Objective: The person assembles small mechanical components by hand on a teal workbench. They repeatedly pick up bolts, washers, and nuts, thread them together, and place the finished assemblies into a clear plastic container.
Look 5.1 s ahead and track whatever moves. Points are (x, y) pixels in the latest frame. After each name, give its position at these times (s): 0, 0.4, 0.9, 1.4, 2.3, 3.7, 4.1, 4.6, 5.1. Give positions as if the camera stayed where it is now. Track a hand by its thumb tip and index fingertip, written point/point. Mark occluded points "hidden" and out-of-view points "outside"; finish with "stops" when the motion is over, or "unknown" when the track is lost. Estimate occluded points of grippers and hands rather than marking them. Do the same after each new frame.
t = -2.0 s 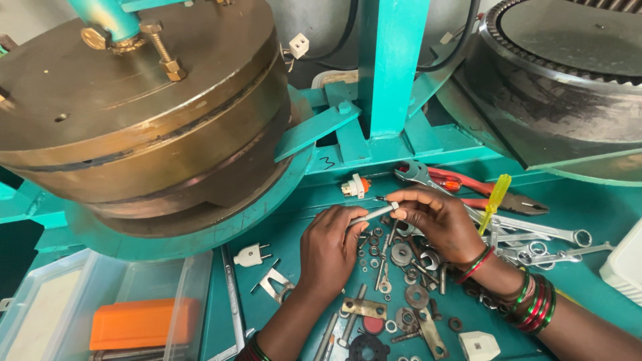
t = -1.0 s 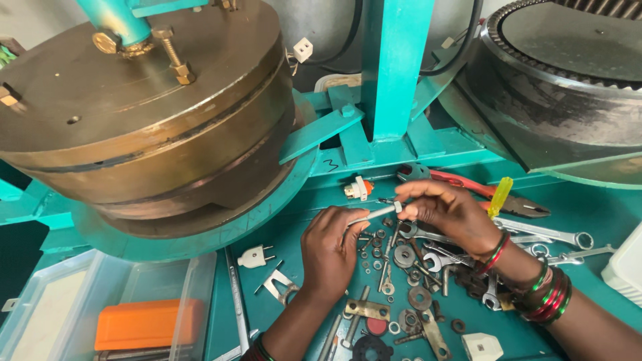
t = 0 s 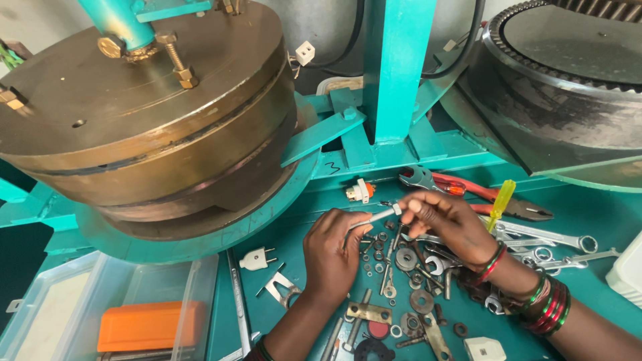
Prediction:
long silver hex bolt: (373, 218) (375, 220) (374, 220) (373, 220) (373, 220) (372, 220) (373, 220) (373, 233) (373, 237)
silver hex nut: (397, 209) (399, 211) (398, 211) (397, 212) (392, 213) (386, 215) (386, 215) (383, 230) (383, 233)
left hand: (364, 230)/(367, 217) (370, 230)/(370, 218) (368, 230)/(369, 218) (369, 229)/(369, 218) (367, 230)/(368, 217) (367, 230)/(368, 218) (368, 229)/(368, 218) (387, 238)/(369, 218) (384, 236)/(360, 225)
right hand: (418, 207)/(403, 209) (416, 204)/(402, 215) (418, 202)/(405, 219) (423, 203)/(402, 215) (413, 210)/(399, 227) (400, 222)/(395, 231) (397, 225)/(393, 237) (397, 230)/(388, 222) (396, 233)/(388, 223)

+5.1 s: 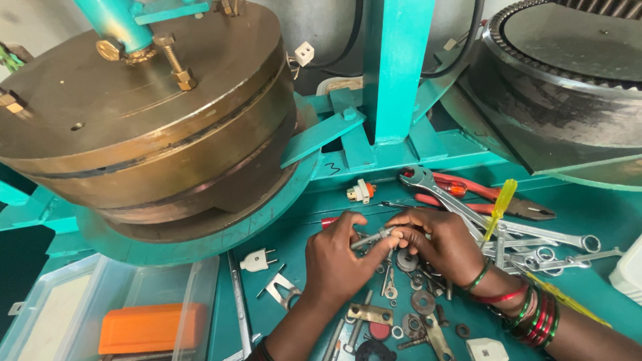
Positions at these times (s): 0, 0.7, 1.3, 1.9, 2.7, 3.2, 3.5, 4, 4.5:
long silver hex bolt: (374, 238) (380, 236) (378, 237) (379, 236) (380, 237) (380, 236) (381, 233) stops
left hand: (386, 236)/(361, 225) (374, 224)/(361, 214) (391, 240)/(368, 219) (373, 225)/(368, 217) (372, 225)/(369, 218) (371, 229)/(370, 215) (382, 238)/(372, 217) (379, 234)/(371, 215) (376, 227)/(369, 212)

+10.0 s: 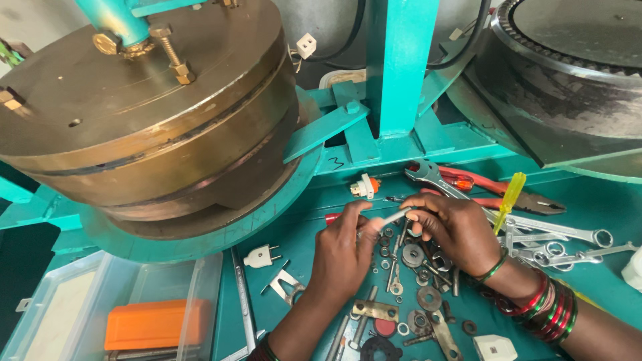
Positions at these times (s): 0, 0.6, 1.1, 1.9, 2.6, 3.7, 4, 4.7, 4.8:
left hand: (376, 222)/(367, 205) (388, 234)/(378, 221) (384, 227)/(371, 212) (385, 232)/(371, 199) (383, 223)/(370, 198) (383, 230)/(374, 202) (382, 225)/(373, 201) (372, 224)/(373, 200) (373, 222)/(372, 198)
right hand: (415, 217)/(404, 203) (405, 229)/(397, 215) (408, 227)/(400, 209) (407, 228)/(398, 211) (408, 228)/(398, 211) (409, 223)/(401, 210) (411, 225)/(400, 211) stops

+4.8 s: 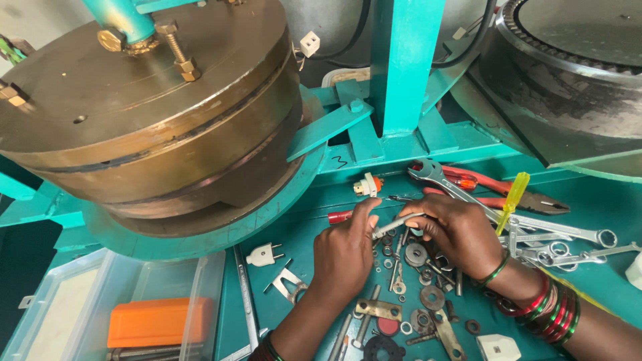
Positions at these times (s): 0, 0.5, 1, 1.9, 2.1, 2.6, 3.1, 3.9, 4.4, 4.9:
long silver hex bolt: (395, 224) (396, 224) (397, 222) (398, 219) (397, 220) (397, 222) (395, 222) (407, 233) (412, 215) (242, 299)
silver hex nut: (379, 233) (381, 233) (381, 231) (381, 229) (379, 228) (382, 230) (379, 227) (389, 244) (332, 283) (250, 340)
left hand: (376, 221)/(376, 197) (381, 225)/(379, 200) (387, 226)/(378, 201) (400, 237)/(377, 216) (394, 232)/(374, 221) (379, 220)/(379, 223) (394, 233)/(378, 221) (403, 244)/(390, 234) (407, 260)/(409, 252) outside
right hand: (416, 227)/(404, 212) (416, 225)/(404, 211) (412, 223)/(404, 210) (419, 217)/(410, 205) (420, 217)/(410, 206) (419, 215)/(411, 209) (416, 217)/(410, 208) (423, 233)/(413, 222) (429, 212)/(416, 197) (223, 306)/(195, 262)

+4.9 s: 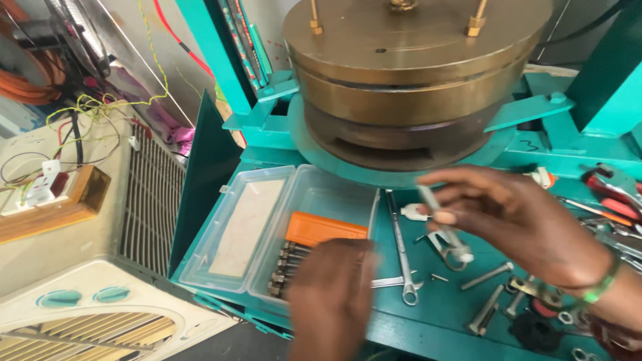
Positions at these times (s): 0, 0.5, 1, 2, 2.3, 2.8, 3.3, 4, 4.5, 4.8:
long silver hex bolt: (443, 223) (319, 240) (329, 260) (311, 265) stops
long silver hex bolt: (487, 276) (487, 276) (487, 276) (487, 276) (487, 276) (511, 246) (587, 180) (538, 181) (534, 193) (516, 180)
short brass plate with holes: (537, 290) (537, 290) (537, 290) (537, 290) (537, 290) (542, 284) (537, 273) (508, 251) stops
left hand: (369, 258)/(367, 247) (292, 267)/(297, 265) (294, 280)/(299, 275) (378, 304)/(373, 299) (502, 279)/(499, 268) (508, 266)/(518, 246) (593, 180)/(580, 171) (527, 183)/(525, 183) (514, 186)/(512, 183) (507, 183)/(511, 176)
right hand: (442, 219)/(419, 181) (317, 238)/(303, 226) (330, 252)/(319, 246) (556, 225)/(544, 207) (573, 231)/(560, 220) (575, 253)/(563, 242) (572, 322)/(561, 299) (559, 295)/(532, 272) (542, 282)/(521, 259) (558, 282)/(552, 277)

